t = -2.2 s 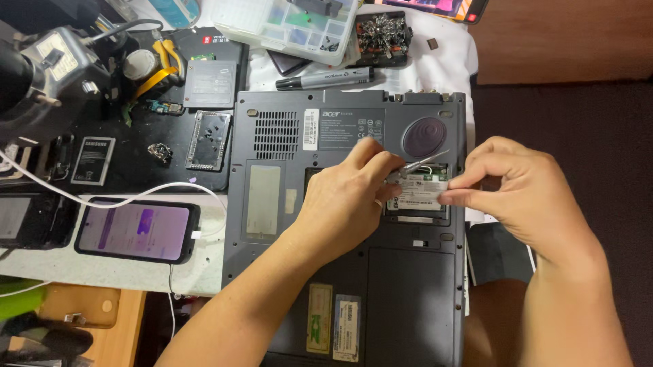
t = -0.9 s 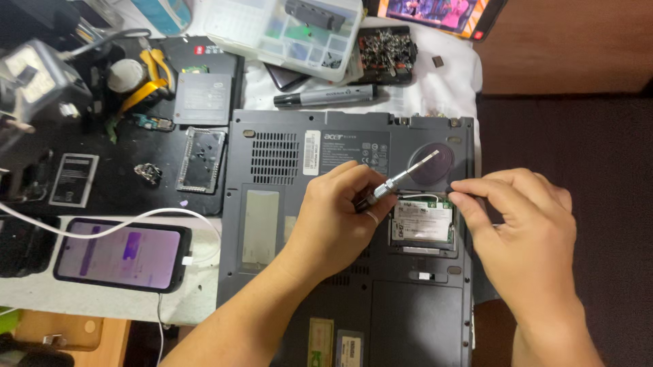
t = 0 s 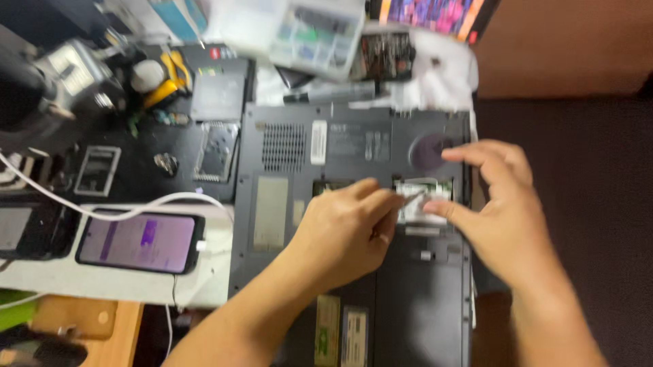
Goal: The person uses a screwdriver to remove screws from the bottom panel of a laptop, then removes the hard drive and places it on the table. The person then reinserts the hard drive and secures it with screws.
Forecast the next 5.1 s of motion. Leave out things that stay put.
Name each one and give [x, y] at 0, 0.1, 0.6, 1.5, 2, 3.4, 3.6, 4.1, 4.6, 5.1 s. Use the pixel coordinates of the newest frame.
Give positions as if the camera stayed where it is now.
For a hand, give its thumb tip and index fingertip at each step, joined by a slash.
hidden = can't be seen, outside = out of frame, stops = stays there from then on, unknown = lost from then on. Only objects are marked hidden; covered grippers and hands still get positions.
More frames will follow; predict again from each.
silver precision screwdriver: [404, 201] [408, 197] [398, 193] [409, 191] [407, 196] [392, 192] [391, 188] [364, 176] [364, 223] [404, 262]
left hand: [388, 214]/[402, 201] [390, 217]/[404, 201] [391, 204]/[395, 188] [379, 224]/[408, 190] [383, 219]/[405, 194] [378, 191]/[359, 190] [368, 187]/[363, 187] [384, 191]/[352, 193] [376, 209]/[376, 202] [385, 241]/[405, 220]
right hand: [424, 206]/[449, 157] [435, 209]/[454, 161] [444, 204]/[457, 158] [431, 209]/[454, 146] [432, 209]/[452, 148] [420, 198]/[446, 136] [418, 194]/[440, 139] [439, 164]/[445, 147] [439, 199]/[441, 180] [441, 206]/[440, 193]

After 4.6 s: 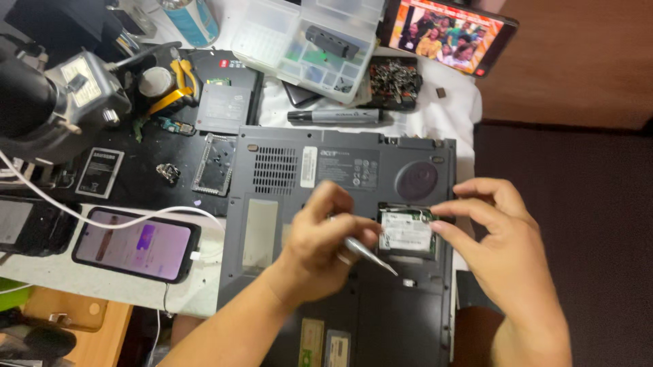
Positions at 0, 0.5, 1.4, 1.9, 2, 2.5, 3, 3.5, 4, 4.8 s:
silver precision screwdriver: [359, 249] [395, 289] [401, 283] [407, 278] [406, 277] [406, 276] [406, 277] [408, 279] [422, 275] [414, 288]
left hand: [372, 235]/[373, 229] [378, 266]/[400, 248] [380, 266]/[410, 237] [387, 261]/[414, 225] [383, 260]/[412, 227] [386, 256]/[411, 229] [385, 259]/[413, 226] [387, 259]/[414, 219] [399, 261]/[412, 221] [387, 267]/[408, 230]
right hand: [435, 228]/[439, 210] [436, 235]/[436, 222] [435, 235]/[440, 222] [435, 233]/[437, 219] [430, 234]/[434, 221] [441, 239]/[429, 224] [438, 240]/[425, 222] [435, 237]/[425, 223] [436, 223]/[435, 201] [421, 224]/[433, 205]

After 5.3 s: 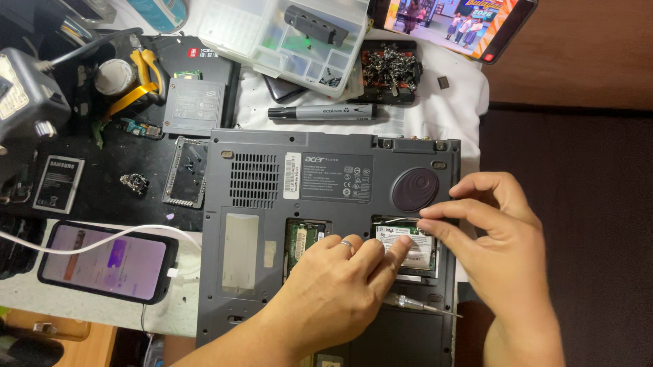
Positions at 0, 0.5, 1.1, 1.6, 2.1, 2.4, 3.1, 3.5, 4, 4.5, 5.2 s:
silver precision screwdriver: [407, 302] [407, 300] [407, 305] [409, 298] [411, 278] [415, 279] [417, 282] [424, 287] [415, 286] [411, 274] [409, 233]
left hand: [380, 278]/[403, 237] [381, 278]/[406, 236] [379, 282]/[406, 241] [385, 277]/[407, 236] [389, 267]/[403, 230] [395, 267]/[418, 226] [394, 268]/[414, 225] [409, 265]/[415, 226] [403, 269]/[412, 228] [386, 260]/[414, 237] [385, 249]/[416, 228]
right hand: [420, 227]/[427, 209] [444, 237]/[426, 224] [443, 229]/[418, 222] [425, 230]/[422, 220] [428, 226]/[421, 217] [427, 225]/[425, 215] [429, 227]/[425, 218] [432, 203]/[434, 198] [440, 224]/[462, 186] [423, 231]/[446, 187] [422, 228]/[451, 175]

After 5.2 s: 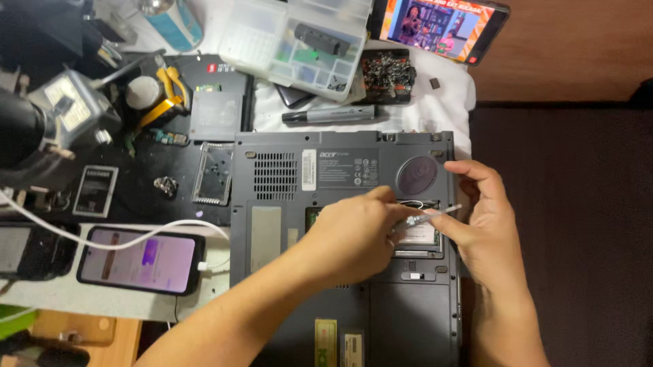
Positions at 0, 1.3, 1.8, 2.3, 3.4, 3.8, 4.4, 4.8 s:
silver precision screwdriver: [413, 220] [437, 219] [437, 218] [429, 212] [424, 201] [429, 215] stops
left hand: [393, 236]/[419, 216] [410, 211]/[420, 211] [409, 214]/[420, 210] [414, 220]/[420, 211] [420, 211]/[412, 202] [417, 213]/[413, 210] [411, 208]/[411, 209] [410, 209]/[411, 207]
right hand: [425, 216]/[447, 166] [430, 230]/[450, 178] [427, 228]/[449, 179] [425, 222]/[451, 176] [426, 218]/[453, 169] stops

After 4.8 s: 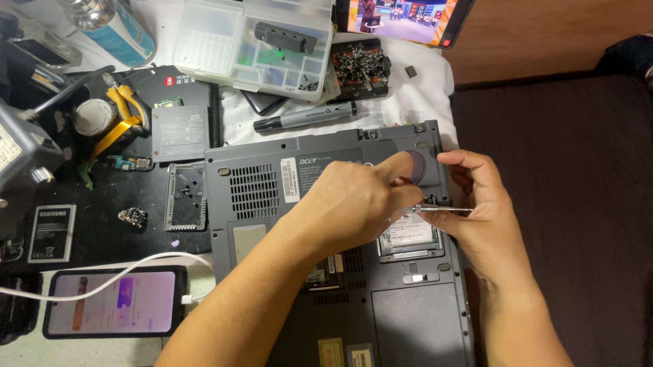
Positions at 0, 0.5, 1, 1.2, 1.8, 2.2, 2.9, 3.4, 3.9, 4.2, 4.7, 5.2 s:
silver precision screwdriver: [418, 208] [422, 222] [420, 211] [420, 211] [421, 210] [421, 208] [419, 206] [420, 206] [416, 187] [415, 190] [413, 181] [415, 183]
left hand: [399, 205]/[400, 203] [408, 215]/[401, 212] [407, 206]/[397, 206] [408, 205]/[397, 203] [407, 206]/[397, 203] [407, 202]/[395, 202] [404, 201]/[394, 201] [406, 200]/[394, 204] [418, 198]/[412, 186] [416, 200]/[408, 190] [411, 190]/[405, 183] [413, 202]/[402, 185]
right hand: [417, 213]/[438, 159] [422, 212]/[441, 158] [421, 214]/[439, 157] [421, 212]/[438, 156] [421, 213]/[440, 157] [418, 210]/[438, 159] [420, 209]/[438, 157] [418, 208]/[438, 156] [418, 210]/[443, 154] [416, 209]/[441, 154] [425, 212]/[446, 153] [435, 200]/[447, 155]

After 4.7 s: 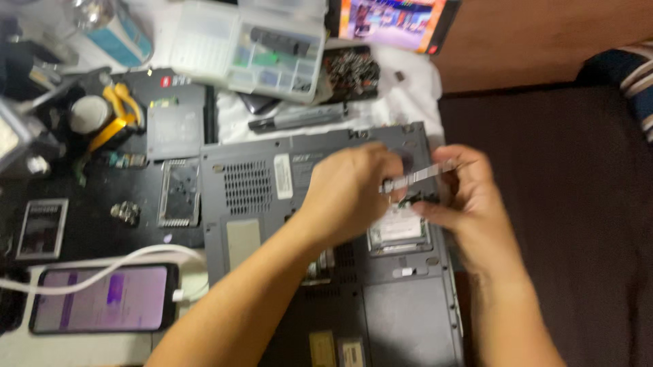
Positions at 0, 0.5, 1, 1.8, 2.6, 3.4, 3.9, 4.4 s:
right hand: [414, 212]/[434, 155] [424, 201]/[435, 158] [422, 195]/[431, 159] [416, 206]/[422, 198] [413, 200]/[416, 193] [414, 199]/[419, 194] [409, 208]/[418, 200] [414, 188]/[415, 185]

